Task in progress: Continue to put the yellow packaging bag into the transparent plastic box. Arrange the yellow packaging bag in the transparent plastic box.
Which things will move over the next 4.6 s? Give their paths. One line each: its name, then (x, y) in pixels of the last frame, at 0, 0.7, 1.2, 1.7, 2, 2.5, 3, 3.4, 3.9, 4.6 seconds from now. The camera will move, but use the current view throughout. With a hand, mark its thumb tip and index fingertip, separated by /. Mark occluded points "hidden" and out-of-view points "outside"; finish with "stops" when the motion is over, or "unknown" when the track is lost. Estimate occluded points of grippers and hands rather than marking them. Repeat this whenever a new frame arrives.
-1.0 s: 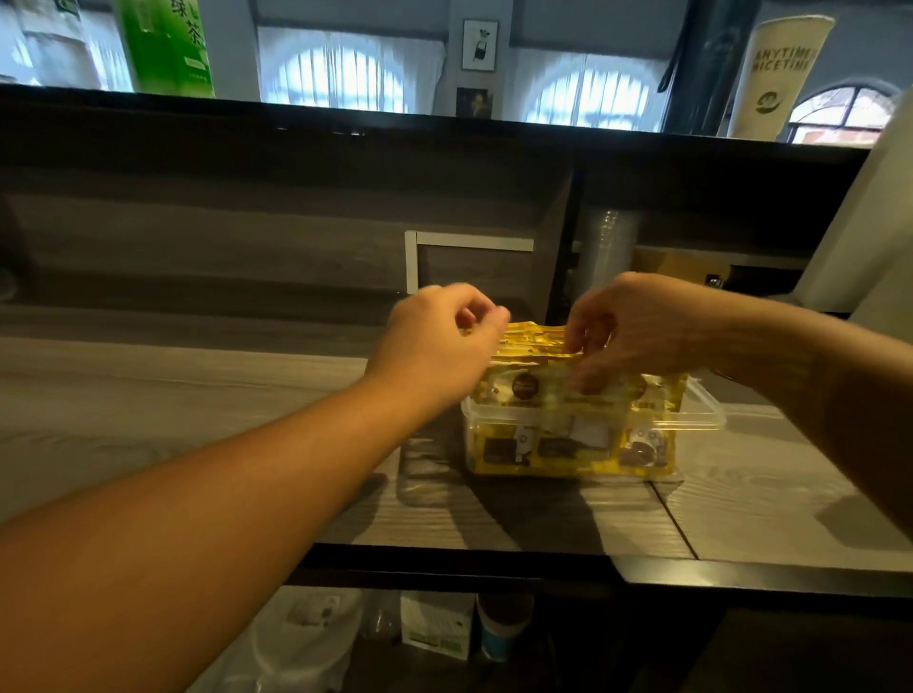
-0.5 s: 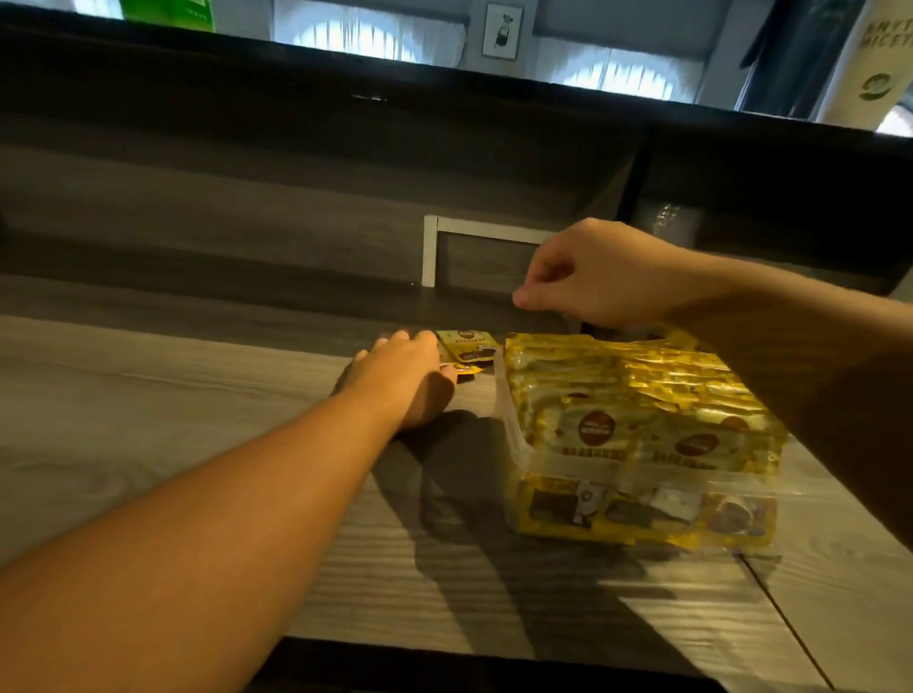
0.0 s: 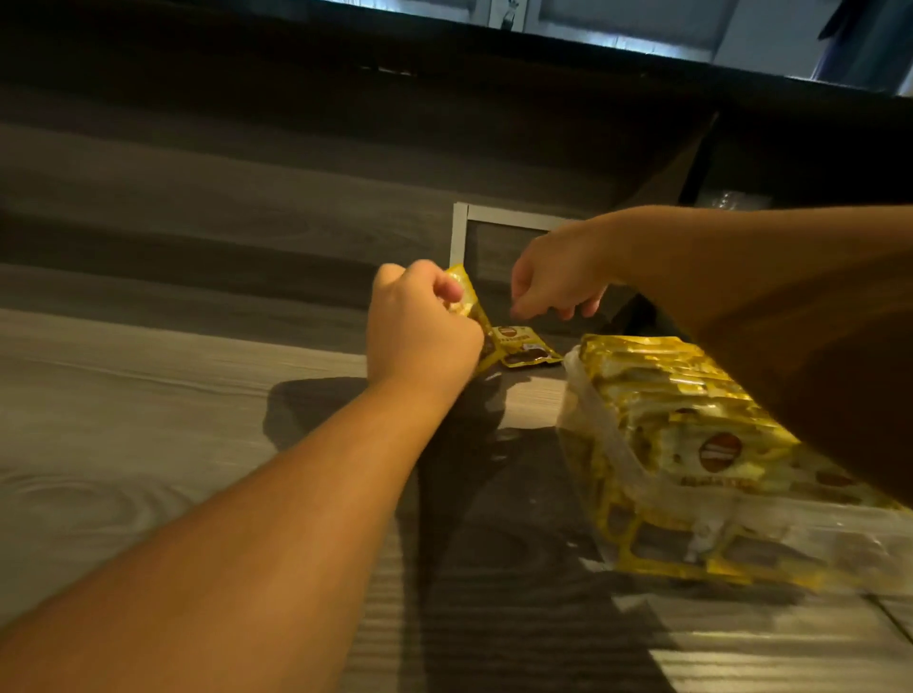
yellow snack packet: (468, 309) (467, 281) (535, 265) outside outside outside outside (887, 516) (797, 507) (782, 537)
yellow snack packet: (522, 346) (518, 351) (585, 219) outside outside outside outside outside outside outside
left hand: (448, 318)/(459, 295) (446, 255)/(467, 247) (504, 232)/(516, 216) (882, 225)/outside outside outside/(855, 461) (891, 472)/(811, 447) (882, 455)/(847, 436) (762, 429)/(852, 395) (863, 457)/(754, 324)
right hand: (510, 314)/(520, 315) (516, 335)/(526, 327) (583, 246)/(587, 221) outside outside outside outside/(862, 396) outside/(850, 397) (876, 439)/(825, 420) (842, 478)/(750, 359)

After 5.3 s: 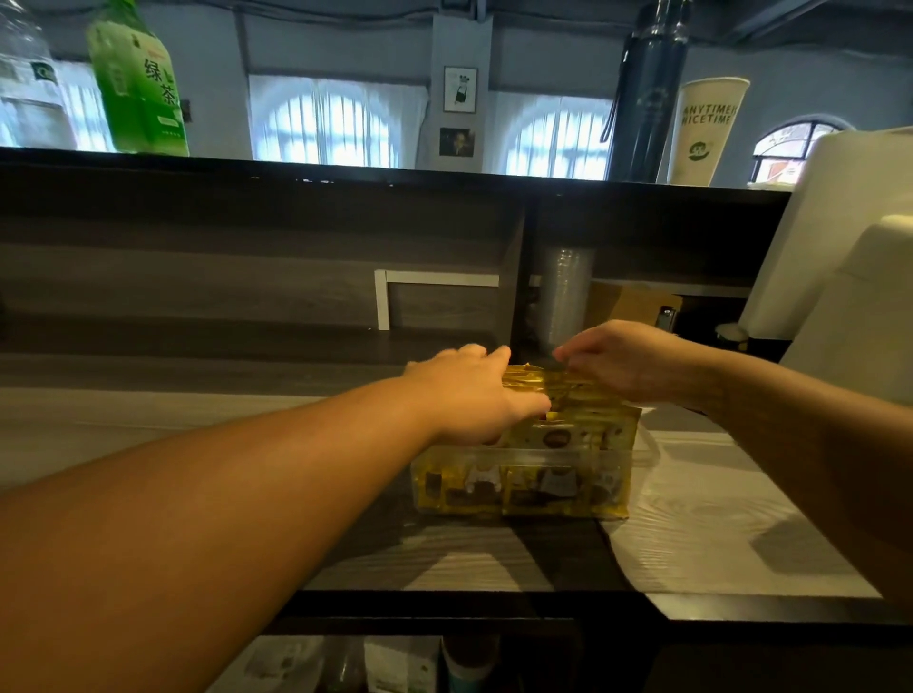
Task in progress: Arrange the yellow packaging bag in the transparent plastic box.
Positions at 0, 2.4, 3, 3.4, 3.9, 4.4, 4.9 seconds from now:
yellow snack packet: (482, 466) (482, 466) (476, 467) (472, 469) (467, 470) (431, 460) (417, 459)
yellow snack packet: (556, 460) (556, 460) (546, 464) (541, 466) (535, 468) (503, 463) (488, 464)
transparent plastic box of yellow packets: (526, 456) (526, 456) (509, 457) (508, 457) (506, 463) (471, 454) (463, 451)
left hand: (547, 395)/(511, 344) (525, 408)/(521, 331) (495, 489)/(511, 464) (480, 481)/(516, 468) (472, 441)/(498, 399) (396, 474)/(360, 389) (338, 481)/(305, 408)
right hand: (563, 362)/(547, 363) (535, 425)/(511, 343) (555, 491)/(537, 500) (572, 490)/(525, 504) (585, 428)/(566, 406) (567, 524)/(600, 396) (551, 534)/(589, 424)

